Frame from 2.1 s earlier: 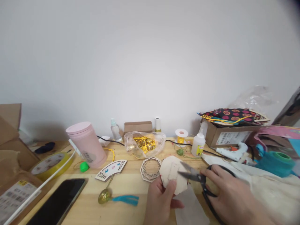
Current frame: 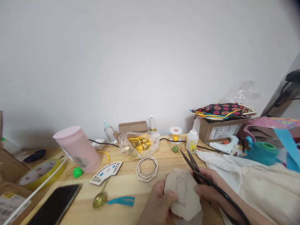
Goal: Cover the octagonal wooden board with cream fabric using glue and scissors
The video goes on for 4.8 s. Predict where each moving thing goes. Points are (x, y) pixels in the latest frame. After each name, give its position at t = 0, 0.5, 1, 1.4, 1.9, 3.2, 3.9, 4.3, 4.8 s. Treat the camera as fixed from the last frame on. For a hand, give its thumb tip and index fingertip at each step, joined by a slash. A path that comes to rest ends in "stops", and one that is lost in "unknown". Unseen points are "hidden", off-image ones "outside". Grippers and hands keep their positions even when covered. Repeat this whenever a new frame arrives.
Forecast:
black-handled scissors: (197, 174) (198, 174) (198, 174) (198, 173) (198, 174) (206, 164) (203, 167) (197, 176) (194, 181)
fabric-covered octagonal board: (182, 193) (184, 193) (185, 195) (185, 196) (185, 194) (194, 189) (189, 187) (187, 199) (181, 188)
left hand: (182, 195)/(184, 184) (178, 183)/(179, 185) (180, 187)/(182, 187) (181, 189)/(182, 186) (181, 182)/(185, 186) (182, 207)/(185, 189) (181, 198)/(183, 210) (184, 184)/(179, 174) unknown

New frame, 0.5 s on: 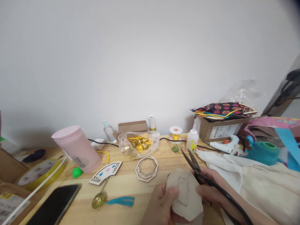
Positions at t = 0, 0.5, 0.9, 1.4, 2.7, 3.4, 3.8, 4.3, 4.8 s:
black-handled scissors: (198, 174) (198, 174) (198, 174) (199, 174) (206, 164) (203, 167) (197, 177) (194, 182) (197, 182)
fabric-covered octagonal board: (184, 194) (185, 195) (185, 196) (185, 195) (194, 189) (188, 187) (187, 200) (181, 188) (187, 199)
left hand: (178, 184)/(179, 185) (180, 187)/(181, 187) (181, 190)/(181, 186) (181, 182)/(185, 186) (182, 207)/(185, 189) (180, 199)/(183, 210) (184, 185)/(179, 175) unknown

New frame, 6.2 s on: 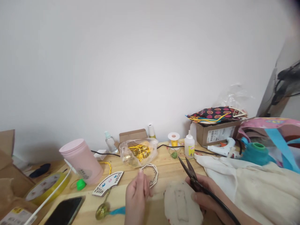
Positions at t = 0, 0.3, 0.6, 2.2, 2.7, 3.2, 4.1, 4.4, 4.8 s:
fabric-covered octagonal board: (182, 204) (180, 196) (176, 194) (167, 190) (165, 189) (165, 189) (167, 191) (167, 190) (181, 199)
left hand: (145, 170)/(147, 192) (184, 193)/(178, 181) (182, 190)/(175, 180) (169, 186)/(164, 185) (170, 185)/(165, 182) (169, 185)/(162, 185) (168, 185)/(160, 184) (169, 184)/(162, 181) (186, 201)/(181, 187)
right hand: (190, 192)/(189, 189) (188, 188)/(185, 184) (187, 191)/(186, 187) (194, 185)/(189, 174) (193, 185)/(190, 177) (192, 182)/(192, 176) (196, 189)/(203, 199) (196, 185)/(203, 196) (189, 186)/(189, 181)

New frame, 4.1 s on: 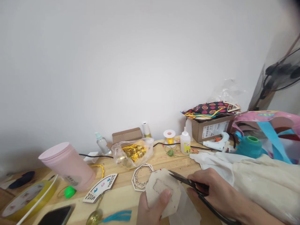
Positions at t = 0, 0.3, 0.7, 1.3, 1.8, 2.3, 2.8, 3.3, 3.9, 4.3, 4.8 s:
black-handled scissors: (191, 184) (191, 182) (193, 175) (190, 178) (196, 164) (190, 178) (188, 187) (191, 187) (196, 172) stops
fabric-covered octagonal board: (163, 192) (163, 191) (178, 201) (167, 198) (173, 206) (168, 200) (167, 198) (169, 198) (173, 201) (176, 196) (160, 188)
left hand: (164, 186)/(157, 184) (165, 186)/(158, 182) (183, 203)/(178, 186) (167, 186)/(163, 182) (175, 195)/(175, 191) (171, 189)/(169, 184) (166, 189)/(166, 183) (169, 188)/(169, 183) (175, 195)/(171, 185) (181, 197)/(177, 184) (164, 184)/(159, 178)
right hand: (193, 188)/(200, 198) (193, 183)/(200, 194) (186, 186)/(186, 180) (191, 193)/(186, 176) (196, 174)/(193, 166) (192, 183)/(187, 175) (191, 200)/(194, 199) (195, 191)/(196, 200) (187, 177)/(189, 182) (186, 183)/(188, 179) (195, 188)/(190, 179)

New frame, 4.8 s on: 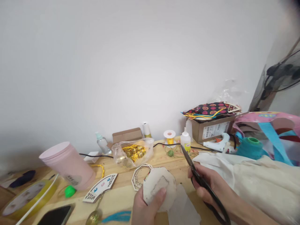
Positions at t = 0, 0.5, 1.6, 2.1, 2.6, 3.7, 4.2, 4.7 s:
black-handled scissors: (195, 173) (190, 174) (194, 174) (189, 184) (195, 170) (188, 183) (188, 174) (189, 180)
fabric-covered octagonal board: (160, 189) (159, 189) (164, 196) (169, 201) (168, 204) (166, 203) (170, 206) (177, 200)
left hand: (164, 185)/(158, 178) (164, 186)/(159, 178) (162, 184)/(161, 180) (170, 191)/(170, 184) (168, 193)/(167, 186) (166, 192)/(165, 184) (172, 202)/(169, 191) (180, 199)/(177, 187)
right hand: (194, 189)/(190, 180) (187, 188)/(184, 179) (193, 194)/(188, 179) (193, 196)/(186, 181) (197, 177)/(191, 169) (196, 190)/(186, 184) (199, 179)/(189, 174) (186, 198)/(180, 185)

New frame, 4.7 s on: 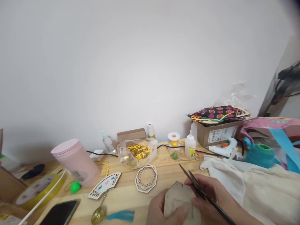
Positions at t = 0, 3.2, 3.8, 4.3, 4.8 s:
black-handled scissors: (195, 184) (198, 178) stops
small thin white sheet: hidden (194, 175) (173, 206) stops
right hand: (192, 203)/(185, 188) (193, 164)/(192, 166) (178, 201)/(181, 212) (181, 190)/(183, 195) (183, 192)/(177, 184)

